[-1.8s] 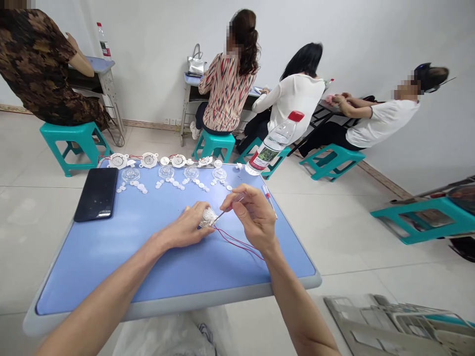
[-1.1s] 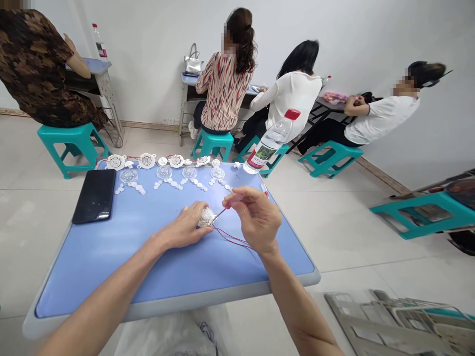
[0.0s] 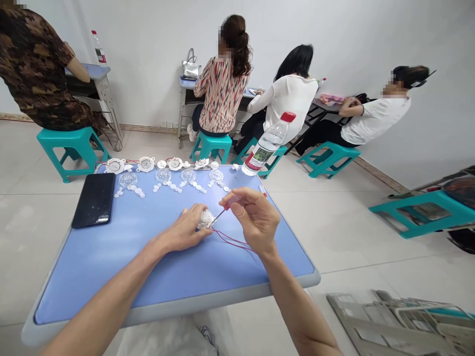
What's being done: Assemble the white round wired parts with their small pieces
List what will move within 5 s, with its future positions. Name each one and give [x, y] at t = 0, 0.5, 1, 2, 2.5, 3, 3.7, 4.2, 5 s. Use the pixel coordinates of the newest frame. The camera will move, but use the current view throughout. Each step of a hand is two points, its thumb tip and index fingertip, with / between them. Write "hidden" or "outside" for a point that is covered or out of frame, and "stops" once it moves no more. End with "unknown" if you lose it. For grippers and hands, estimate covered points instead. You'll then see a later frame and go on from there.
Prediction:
right hand: [233, 205]/[232, 195] [230, 203]/[232, 192] [223, 205]/[226, 195] [231, 204]/[228, 192] [230, 203]/[229, 193] [224, 206]/[228, 195] [225, 206]/[229, 193] [224, 207]/[227, 192] [237, 200]/[234, 188]

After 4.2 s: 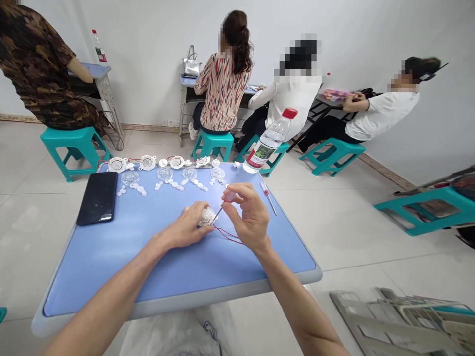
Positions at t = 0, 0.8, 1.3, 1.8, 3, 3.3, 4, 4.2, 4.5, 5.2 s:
right hand: [225, 204]/[228, 189] [237, 197]/[234, 185] [234, 190]/[227, 177] [226, 207]/[210, 199] [213, 219]/[211, 218] [213, 217]/[211, 218] [217, 217]/[214, 221] [220, 216]/[212, 221] [223, 219]/[214, 223] [219, 215]/[209, 219]

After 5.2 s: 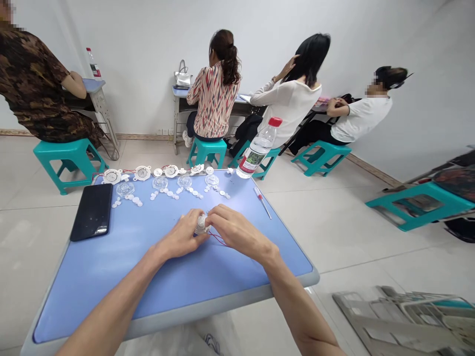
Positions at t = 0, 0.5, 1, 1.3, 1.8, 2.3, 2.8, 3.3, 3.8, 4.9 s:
left hand: [209, 234]/[208, 222] [208, 233]/[208, 219] [207, 233]/[207, 218] [207, 233]/[207, 218] [207, 233]/[207, 217] [207, 234]/[207, 216] [207, 235]/[207, 217] [210, 238]/[205, 218] [212, 238]/[205, 219] [206, 236]/[211, 212]
right hand: [215, 223]/[206, 228] [229, 197]/[226, 197] [238, 185]/[234, 182] [236, 183]/[233, 180] [232, 181]/[229, 178] [231, 178]/[226, 178] [231, 177]/[227, 177] [236, 175]/[231, 175] [208, 213]/[209, 207] [200, 232]/[206, 215]

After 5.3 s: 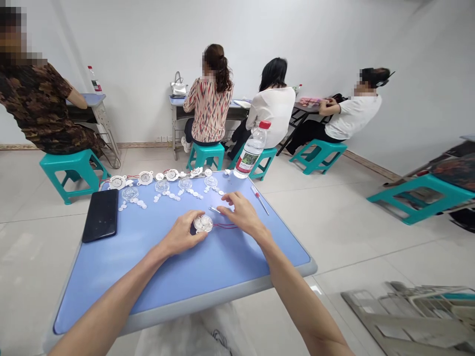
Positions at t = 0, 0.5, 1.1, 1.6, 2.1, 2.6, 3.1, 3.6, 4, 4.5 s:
white round part with red wires: [203, 224] [202, 225] [203, 227] [205, 231] stops
small screwdriver with clear and red handle: [221, 213] [225, 204] [244, 206] [223, 221] [221, 220] [221, 220] [213, 222] stops
left hand: [205, 233]/[208, 215] [206, 234]/[207, 218] [207, 236]/[210, 220] [213, 242]/[215, 230] [212, 243]/[213, 234] [213, 243]/[212, 236] [211, 243]/[215, 229] [212, 244]/[214, 233] [212, 245]/[215, 230] [211, 244]/[211, 235]
right hand: [219, 206]/[221, 200] [223, 206]/[221, 203] [248, 199]/[256, 196] [224, 220]/[226, 212] [220, 220]/[223, 215] [219, 220]/[221, 214] [211, 220]/[208, 216] [212, 220]/[210, 215] [214, 217]/[209, 219] [212, 220]/[207, 222]

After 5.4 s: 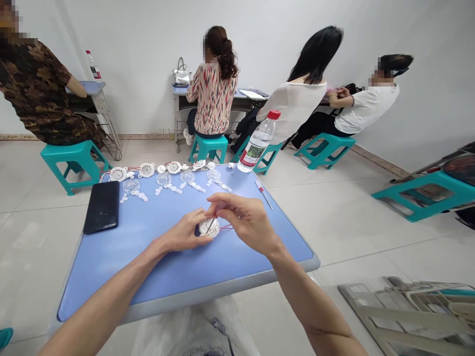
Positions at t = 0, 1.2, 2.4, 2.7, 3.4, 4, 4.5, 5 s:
right hand: [218, 210]/[207, 204] [213, 219]/[204, 206] [216, 214]/[214, 213] [218, 216]/[208, 210] [220, 213]/[209, 207] [220, 209]/[209, 204] [215, 210]/[208, 211] [215, 214]/[209, 207]

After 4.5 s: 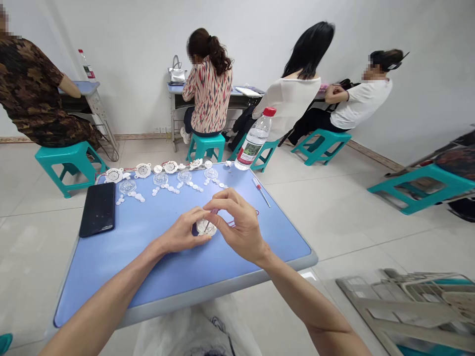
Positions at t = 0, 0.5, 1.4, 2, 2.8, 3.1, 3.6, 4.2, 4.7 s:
small screwdriver with clear and red handle: [212, 216] [210, 215] [211, 214] [210, 215] [209, 215] [209, 215] [212, 213] [221, 204] [232, 194]
right hand: [212, 211]/[204, 212] [212, 214]/[205, 208] [213, 211]/[209, 203] [210, 213]/[205, 209] [212, 211]/[204, 207] [214, 214]/[204, 209] [224, 205]/[209, 201] [230, 190]/[231, 179] [234, 181]/[240, 174]

